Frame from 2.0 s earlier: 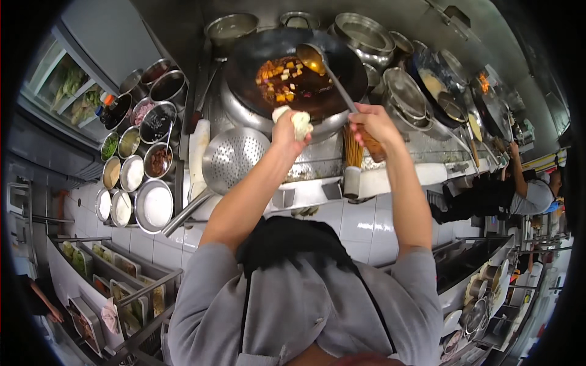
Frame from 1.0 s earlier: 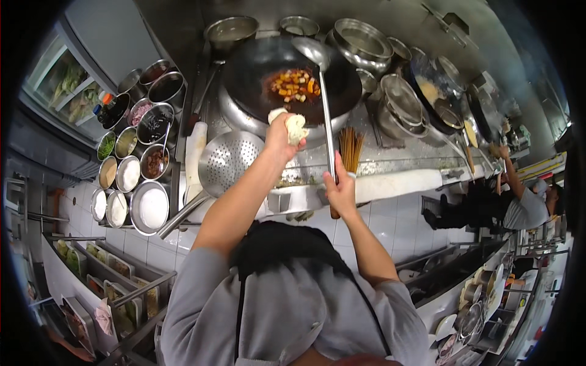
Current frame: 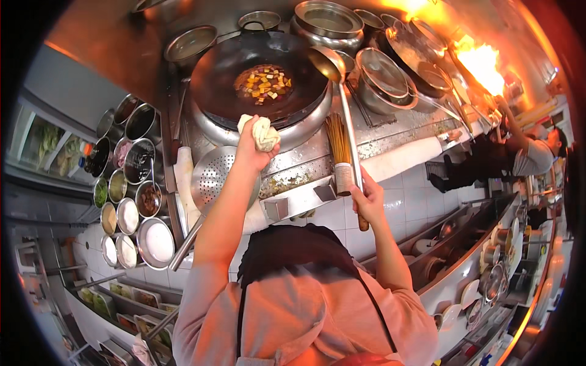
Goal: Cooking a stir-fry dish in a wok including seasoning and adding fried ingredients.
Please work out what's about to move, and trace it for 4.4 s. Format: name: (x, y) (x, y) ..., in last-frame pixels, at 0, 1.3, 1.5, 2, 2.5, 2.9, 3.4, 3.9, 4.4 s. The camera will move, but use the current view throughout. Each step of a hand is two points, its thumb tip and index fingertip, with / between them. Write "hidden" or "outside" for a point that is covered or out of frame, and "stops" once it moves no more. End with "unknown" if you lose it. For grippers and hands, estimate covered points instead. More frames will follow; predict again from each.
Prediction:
steel ladle with wooden handle: (348, 128) (359, 162) stops
folded pale yellow cloth: (262, 133) (318, 199) (326, 204) (322, 226) (301, 218) (248, 227) (276, 203) (311, 197) (309, 205)
small steel bowl: hidden (425, 331) (424, 329) (446, 217) (303, 63) (263, 28) (415, 153) (442, 309) (451, 307)
left hand: (257, 114)/(265, 121) (327, 209)/(324, 195) (329, 215)/(326, 207) (329, 216)/(328, 218) (307, 225)/(303, 206) (255, 229)/(249, 212) (279, 204)/(286, 190) (317, 194)/(320, 193) (315, 205)/(321, 194)
right hand: (353, 185)/(357, 164) (412, 338)/(409, 331) (410, 334)/(409, 333) (435, 249)/(437, 246) (322, 73)/(324, 75) (292, 40)/(296, 34) (402, 175)/(399, 176) (432, 307)/(428, 304) (382, 212)/(381, 208)

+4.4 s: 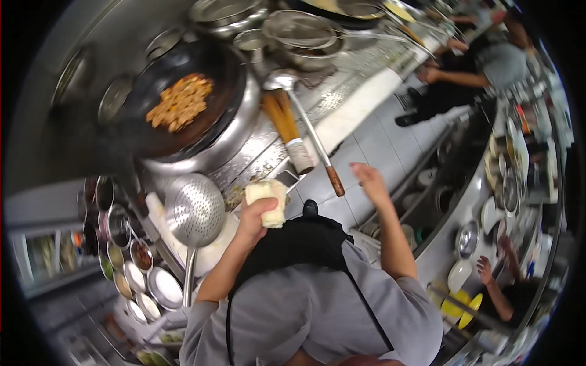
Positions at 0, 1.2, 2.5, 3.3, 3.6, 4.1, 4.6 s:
steel ladle with wooden handle: (309, 126) hidden (185, 29) (246, 0) (241, 5) (239, 14) (259, 59)
folded pale yellow cloth: (267, 201) (218, 149) (219, 148) (219, 141) (205, 156) (191, 259) (174, 330)
left hand: (272, 200)/(275, 185) (225, 153)/(208, 143) (227, 147)/(210, 140) (227, 144)/(208, 134) (218, 150)/(198, 143) (189, 253)/(178, 250) (167, 336)/(161, 323)
right hand: (355, 168)/(353, 164) (168, 50)/(170, 48) (199, 35)/(195, 28) (250, 10)/(251, 12) outside (264, 30)/(257, 18) (271, 111)/(267, 100)

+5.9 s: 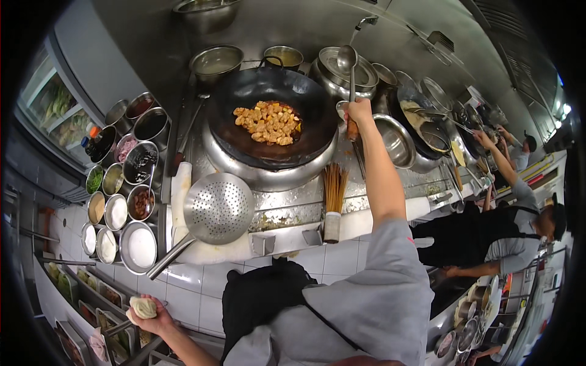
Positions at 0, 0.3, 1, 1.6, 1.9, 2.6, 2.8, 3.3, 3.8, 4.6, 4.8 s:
steel ladle with wooden handle: (353, 90) (351, 83) (237, 199) (179, 266) (183, 268) (180, 271) (183, 271) (186, 269) (181, 275) (341, 100) (359, 74)
folded pale yellow cloth: (143, 307) (146, 315) (131, 279) (139, 280) (141, 279) (138, 280) (137, 280) (134, 278) (138, 283) (130, 277) (144, 281)
left hand: (130, 306)/(135, 295) (132, 313)/(137, 302) (118, 281)/(121, 269) (125, 278)/(132, 268) (127, 276)/(134, 267) (124, 279)/(131, 266) (123, 278)/(128, 266) (121, 275)/(125, 265) (124, 282)/(130, 268) (119, 273)/(126, 265) (131, 278)/(136, 267)
right hand: (343, 104)/(345, 107) (348, 96)/(346, 98) (287, 228)/(259, 223) (215, 301)/(204, 277) (219, 301)/(208, 276) (225, 300)/(212, 278) (228, 297)/(213, 276) (228, 299)/(218, 278) (220, 298)/(209, 289) (347, 104)/(346, 110) (358, 70)/(360, 75)

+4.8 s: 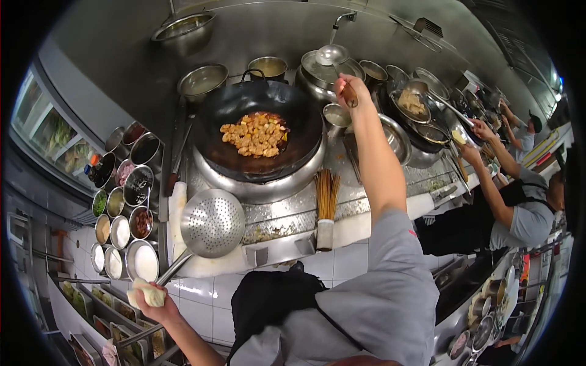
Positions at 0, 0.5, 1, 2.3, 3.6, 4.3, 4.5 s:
steel ladle with wooden handle: (339, 75) (342, 87) (296, 143) (289, 149) (279, 166) (311, 150) (315, 136)
folded pale yellow cloth: (147, 294) (165, 293) (203, 231) (193, 245) (210, 243) (227, 267) (240, 288)
left hand: (135, 291)/(140, 282) (154, 288)/(158, 275) (200, 227)/(206, 214) (189, 239)/(200, 229) (212, 236)/(215, 225) (229, 270)/(232, 252) (246, 289)/(247, 276)
right hand: (338, 71)/(341, 76) (350, 95)/(347, 99) (317, 153)/(302, 156) (305, 161)/(297, 166) (306, 194)/(297, 176) (329, 182)/(328, 161) (318, 166)/(322, 146)

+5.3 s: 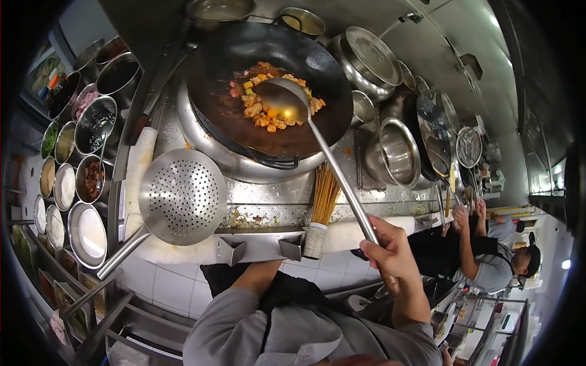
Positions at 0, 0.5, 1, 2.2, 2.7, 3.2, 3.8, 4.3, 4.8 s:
black wok: (268, 92) (268, 92) (268, 92) (283, 99) (281, 116) (269, 93) (270, 98) (281, 103) (277, 119)
steel ladle with wooden handle: (334, 169) (343, 140) (317, 138) (320, 200) (343, 150) (306, 169) (323, 164) (325, 207) (356, 171)
folded pale yellow cloth: (232, 273) (244, 270) (242, 165) (261, 156) (256, 215) (255, 149) (263, 162) (261, 170) (263, 192)
left hand: (301, 262)/(299, 262) (247, 278)/(242, 267) (239, 145)/(251, 153) (261, 141)/(269, 146) (264, 196)/(265, 193) (259, 131)/(264, 135) (269, 150)/(268, 147) (264, 149)/(271, 154) (265, 174)/(271, 177)
right hand: (364, 242)/(363, 215) (344, 194)/(351, 174) (326, 196)/(334, 170) (352, 257)/(352, 220) (357, 202)/(364, 173) (308, 226)/(319, 201) (355, 220)/(351, 185) (362, 261)/(355, 227) (361, 227)/(371, 194)

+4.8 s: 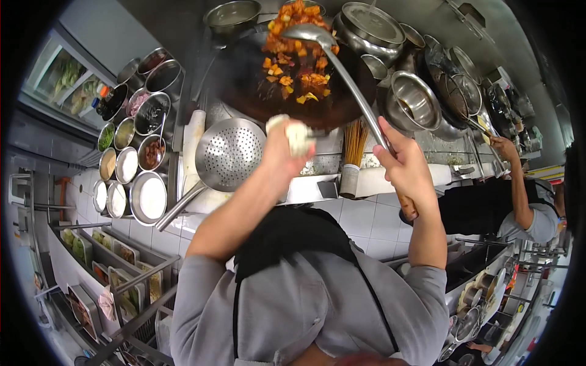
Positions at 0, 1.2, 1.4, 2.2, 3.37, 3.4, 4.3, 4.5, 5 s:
black wok: (293, 77) (283, 61) (283, 61) (292, 61) (302, 63) (299, 66) (291, 62) (288, 61) (294, 64)
steel ladle with wooden handle: (359, 101) outside outside (337, 94) (339, 99) (338, 97) (330, 120) (328, 132) (322, 105)
folded pale yellow cloth: (294, 135) (230, 201) (231, 205) (296, 111) (294, 132) (291, 143) (290, 114) (296, 110) (284, 131)
left hand: (293, 120)/(298, 121) (219, 187)/(236, 190) (218, 192)/(236, 190) (294, 90)/(302, 98) (290, 122)/(294, 122) (290, 131)/(293, 131) (292, 97)/(295, 103) (299, 96)/(301, 99) (288, 123)/(290, 121)
right hand: (375, 145)/(379, 120) outside outside (358, 142)/(357, 112) (361, 143)/(358, 119) (362, 141)/(360, 116) (331, 163)/(340, 141) (337, 184)/(347, 157) (334, 139)/(342, 114)

